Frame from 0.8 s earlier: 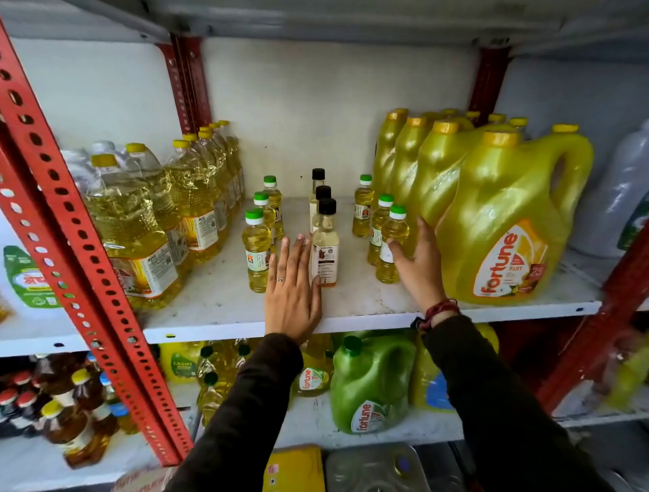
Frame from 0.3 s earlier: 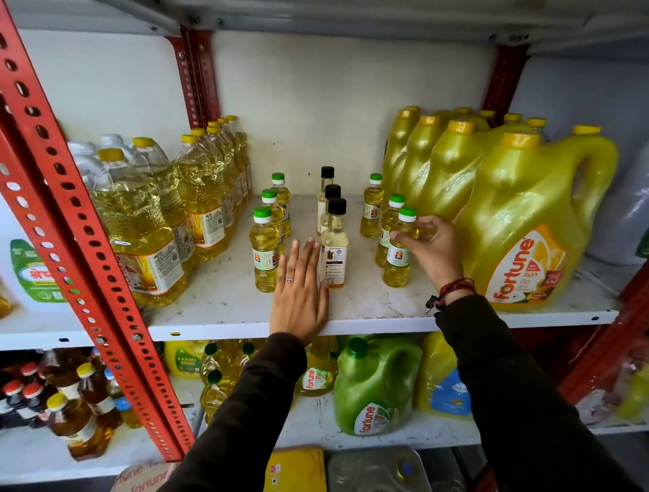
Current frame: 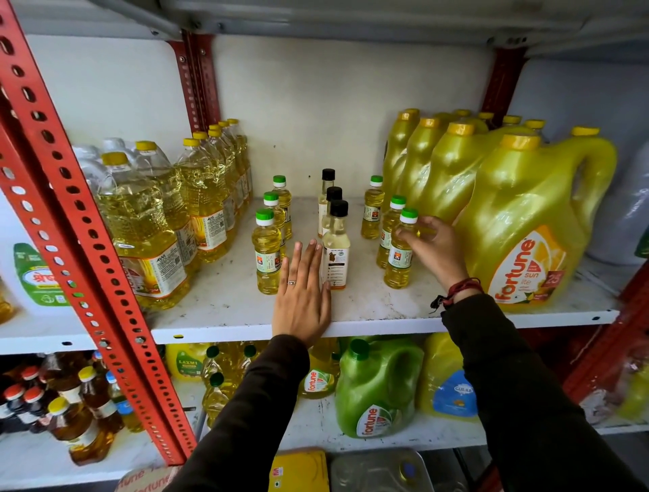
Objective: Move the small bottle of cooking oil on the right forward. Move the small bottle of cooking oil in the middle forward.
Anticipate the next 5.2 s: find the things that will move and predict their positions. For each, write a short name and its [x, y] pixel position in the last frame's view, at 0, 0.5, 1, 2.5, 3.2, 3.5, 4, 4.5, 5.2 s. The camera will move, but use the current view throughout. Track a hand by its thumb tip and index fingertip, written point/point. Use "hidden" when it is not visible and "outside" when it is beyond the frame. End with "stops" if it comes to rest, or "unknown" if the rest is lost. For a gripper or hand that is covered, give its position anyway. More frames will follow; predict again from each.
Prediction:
small green-capped oil bottle: [402, 251] [401, 251] [406, 256] [423, 270] stops
small black-capped oil bottle: [336, 249] [336, 249] [336, 249] [336, 249] [333, 250] [333, 249] [334, 252] [343, 272] [342, 272]
left hand: [326, 279]/[314, 244] [326, 280]/[313, 245] [326, 280]/[312, 246] [313, 285]/[302, 248] [252, 286]/[239, 250] stops
right hand: [396, 230]/[411, 221] [390, 235]/[415, 226] [398, 247]/[415, 232] [408, 231]/[434, 198] [331, 234]/[335, 224] [322, 230]/[344, 221] [330, 236]/[337, 227] [338, 253]/[347, 239] [334, 255]/[353, 241]

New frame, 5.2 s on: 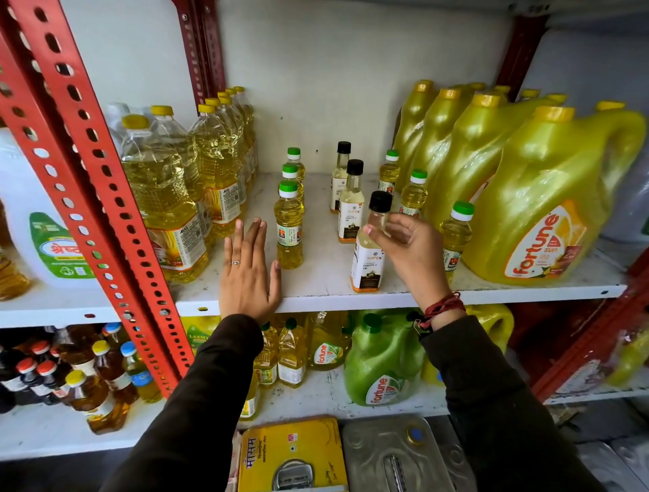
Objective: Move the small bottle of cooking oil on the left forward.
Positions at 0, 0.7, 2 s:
small green-capped oil bottle: [289, 226] [285, 230] [291, 246]
right hand: [363, 229]/[380, 215] [281, 213]/[282, 201] [279, 235]/[291, 217]

